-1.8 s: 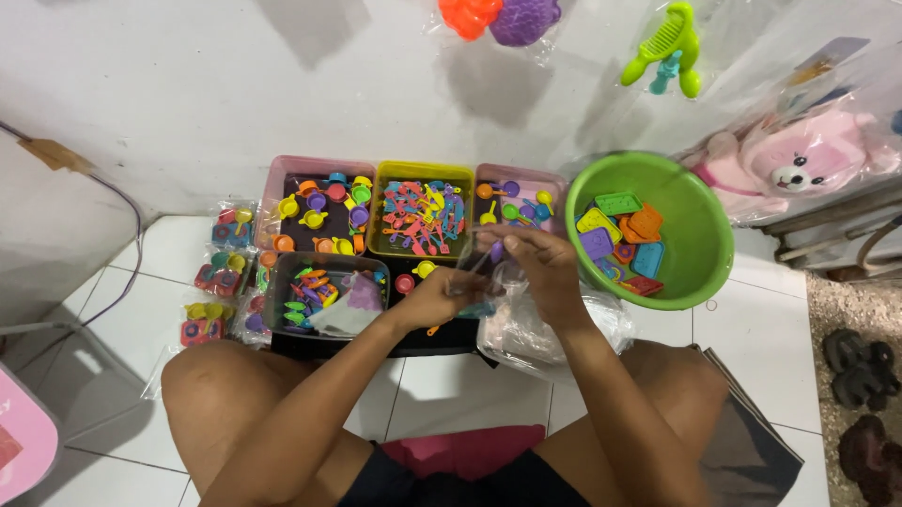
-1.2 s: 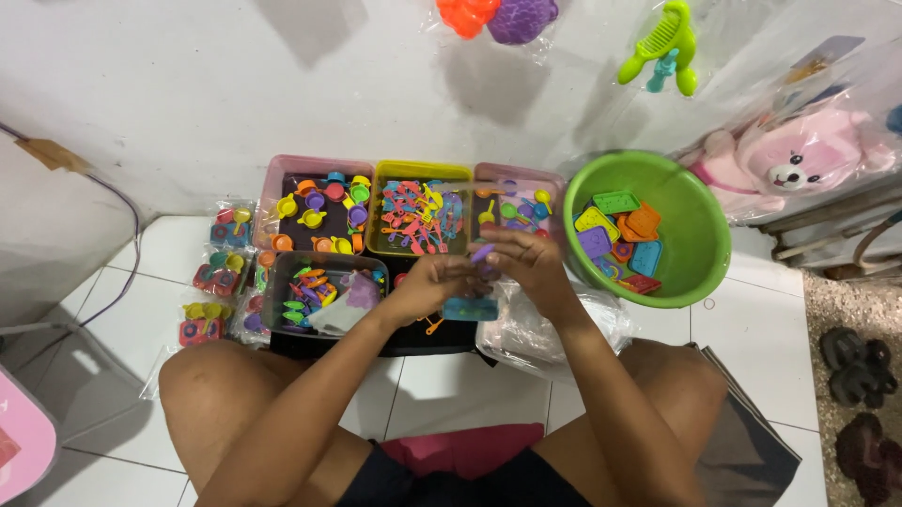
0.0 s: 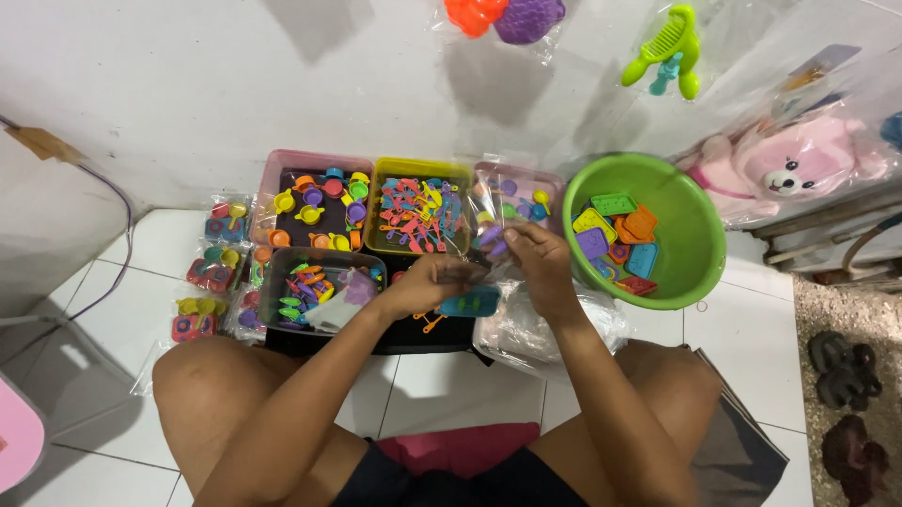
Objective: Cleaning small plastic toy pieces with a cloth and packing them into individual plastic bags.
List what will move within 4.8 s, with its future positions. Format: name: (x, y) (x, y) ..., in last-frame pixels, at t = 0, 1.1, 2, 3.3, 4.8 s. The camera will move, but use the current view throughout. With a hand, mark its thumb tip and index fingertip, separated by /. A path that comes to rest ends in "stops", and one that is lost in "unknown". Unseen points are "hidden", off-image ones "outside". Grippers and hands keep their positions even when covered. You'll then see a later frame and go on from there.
clear plastic bag with blue toy stove: (483, 242) (484, 245) (471, 227) (469, 213) (471, 232)
small purple toy piece: (489, 237) (491, 255) (480, 256) (477, 265) hidden
left hand: (469, 291)/(482, 274) (474, 293)/(490, 269) (462, 280)/(472, 264) (455, 272)/(468, 252) (466, 284)/(474, 241)
right hand: (504, 226)/(494, 219) (498, 231)/(494, 224) (487, 251)/(491, 237) (492, 248)/(488, 237) (482, 259)/(487, 248)

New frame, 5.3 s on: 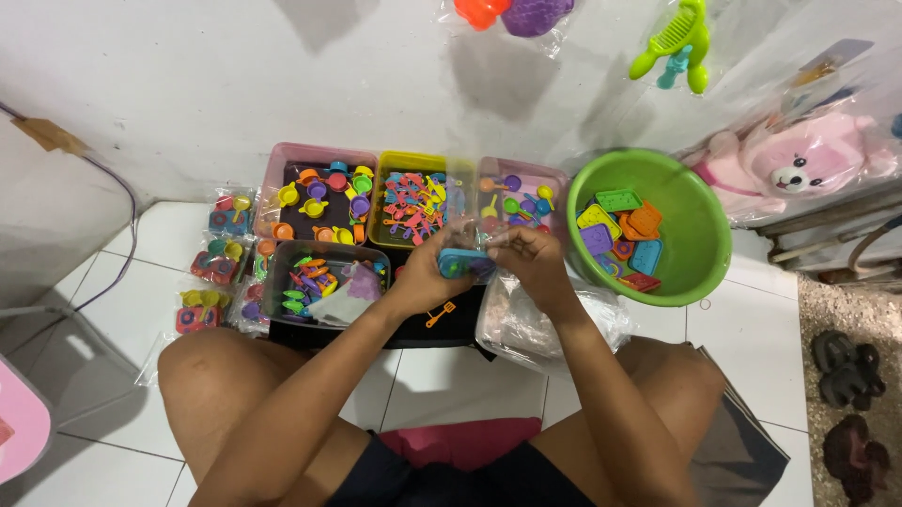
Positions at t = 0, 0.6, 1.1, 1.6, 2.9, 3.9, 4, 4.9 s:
clear plastic bag with blue toy stove: (465, 225) (438, 238) (368, 200) (355, 199) (480, 267) (476, 278) stops
bunch of orange toy utensils: (440, 313) (440, 313) (412, 310) (410, 311) (510, 217) (504, 233) (505, 233) (498, 239)
left hand: (480, 282)/(480, 242) (417, 203)/(444, 193) (351, 192)/(372, 180) (341, 194)/(365, 184) (481, 265)/(500, 270) (482, 278)/(499, 270) (482, 278)/(498, 267) (476, 286)/(497, 262)
right hand: (486, 253)/(490, 243) (467, 267)/(466, 257) (413, 343)/(407, 300) (422, 315)/(418, 311) (556, 228)/(529, 211) (556, 225)/(520, 219) (553, 228)/(518, 216) (529, 244)/(514, 231)

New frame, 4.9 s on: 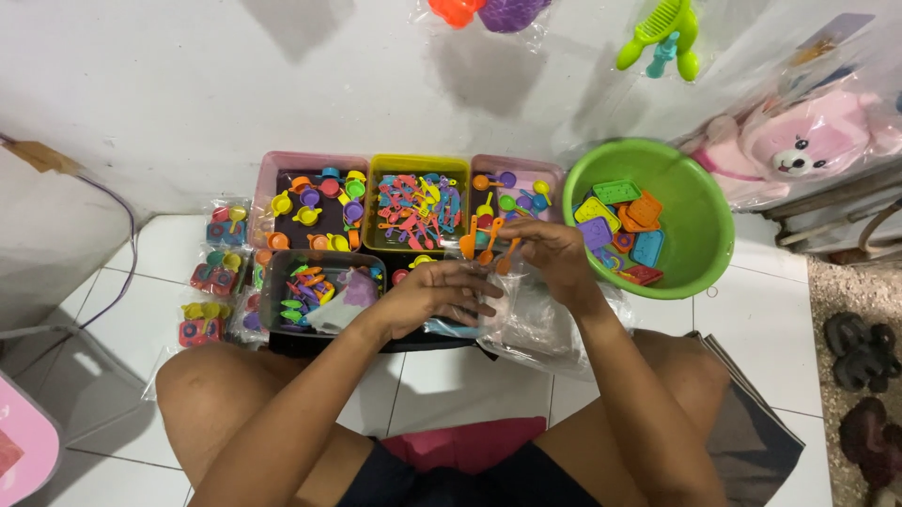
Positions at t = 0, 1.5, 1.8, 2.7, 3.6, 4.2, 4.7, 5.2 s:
clear plastic bag with blue toy stove: (465, 289) (461, 290) (461, 290) (460, 286) (481, 260) (483, 250) (496, 245) (463, 205)
bunch of orange toy utensils: (488, 246) (470, 266) (470, 264) (468, 278) (483, 224) (482, 244) (495, 262) (471, 229)
left hand: (469, 295)/(489, 269) (467, 280)/(485, 269) (466, 278)/(483, 269) (465, 277)/(480, 265) (468, 301)/(486, 276) (473, 291)/(489, 278) (485, 295)/(497, 273) (476, 261)/(481, 241)
right hand: (520, 249)/(504, 237) (490, 276)/(480, 258) (492, 273)/(480, 248) (475, 267)/(469, 235) (509, 199)/(502, 187) (500, 223)/(490, 210) (508, 219)/(491, 207) (492, 267)/(491, 219)

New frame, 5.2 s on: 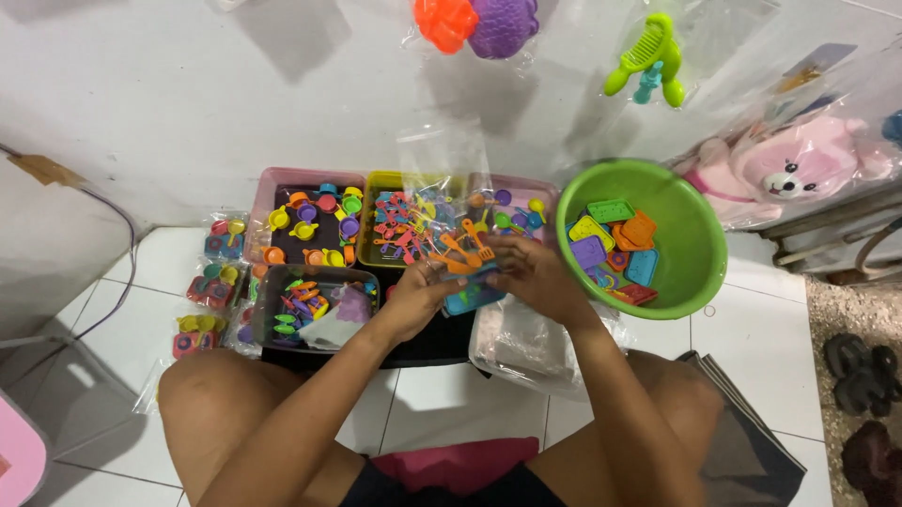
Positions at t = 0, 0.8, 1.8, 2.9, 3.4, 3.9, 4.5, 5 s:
clear plastic bag with blue toy stove: (457, 225) (454, 246) (443, 256) (447, 258) (421, 249) (365, 221) (353, 221) (436, 234)
bunch of orange toy utensils: (464, 249) (461, 252) (448, 277) (445, 282) (427, 295) hidden hidden hidden
red toy pan: (393, 294) (393, 294) (393, 294) (393, 294) (393, 294) (393, 294) (415, 309) (459, 264)
left hand: (468, 281)/(474, 261) (456, 258)/(454, 255) (446, 252)/(454, 247) (414, 236)/(428, 226) (388, 221)/(409, 208) (349, 218)/(369, 203) (334, 216)/(350, 203) (445, 276)/(453, 244)
right hand: (485, 286)/(484, 239) (492, 278)/(487, 248) (468, 288)/(463, 260) (471, 282)/(465, 264) (460, 295)/(455, 277) (385, 312)/(380, 302) (408, 304)/(407, 302) (424, 273)/(448, 258)

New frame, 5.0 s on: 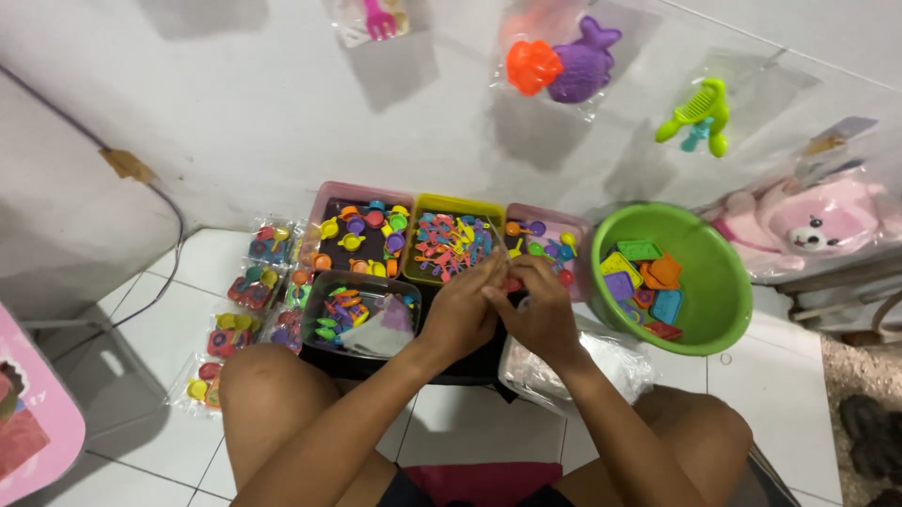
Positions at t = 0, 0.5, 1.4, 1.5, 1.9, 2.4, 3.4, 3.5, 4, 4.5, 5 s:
clear plastic bag with blue toy stove: (496, 253) (521, 267) (511, 290) (507, 295) (515, 288) (510, 294) (510, 296) (509, 297) (514, 300) stops
red toy pan: (512, 283) (533, 322) (570, 255) (562, 260) (552, 267) (553, 268) (536, 285) (535, 285) (544, 281) stops
left hand: (501, 293)/(512, 264) (516, 295)/(486, 232) (504, 279)/(503, 271) (506, 282)/(504, 275) (511, 288)/(509, 279) (509, 290)/(505, 280) (511, 290)/(510, 279) (512, 291)/(510, 281) (514, 298)/(508, 288) stops
right hand: (482, 288)/(504, 277) (541, 291)/(542, 321) (584, 264)/(575, 246) (577, 270)/(569, 250) (550, 285)/(557, 257) (546, 283)/(557, 257) (537, 286)/(538, 274) (538, 285)/(540, 273) (551, 280)/(554, 267) (554, 276)/(554, 270) (558, 273)/(564, 269)

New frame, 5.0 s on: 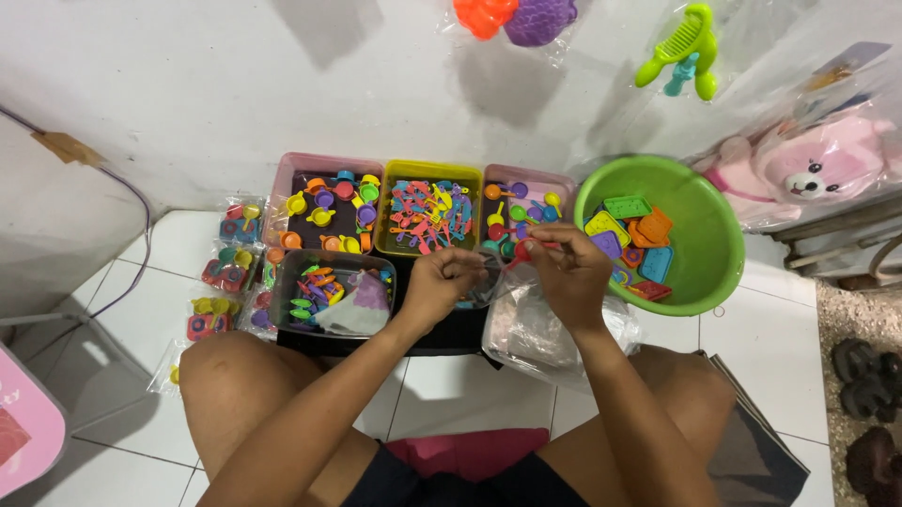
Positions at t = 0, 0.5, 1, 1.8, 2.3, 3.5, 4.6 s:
clear plastic bag with blue toy stove: (481, 277) (479, 272) (478, 279) (474, 274) (493, 270) (514, 251) (504, 239)
red toy pan: (520, 252) (510, 258) (515, 256) (491, 266) (519, 258) (534, 240) (503, 263)
left hand: (479, 278)/(479, 261) (477, 271)/(477, 256) (477, 275)/(479, 258) (472, 258)/(478, 247) (488, 313)/(498, 271) (494, 322)/(506, 293) (491, 302)/(500, 276)
right hand: (527, 241)/(533, 236) (514, 250)/(518, 242) (516, 246)/(522, 239) (496, 264)/(501, 254) (532, 253)/(538, 243) (541, 230)/(542, 216) (507, 256)/(506, 246)

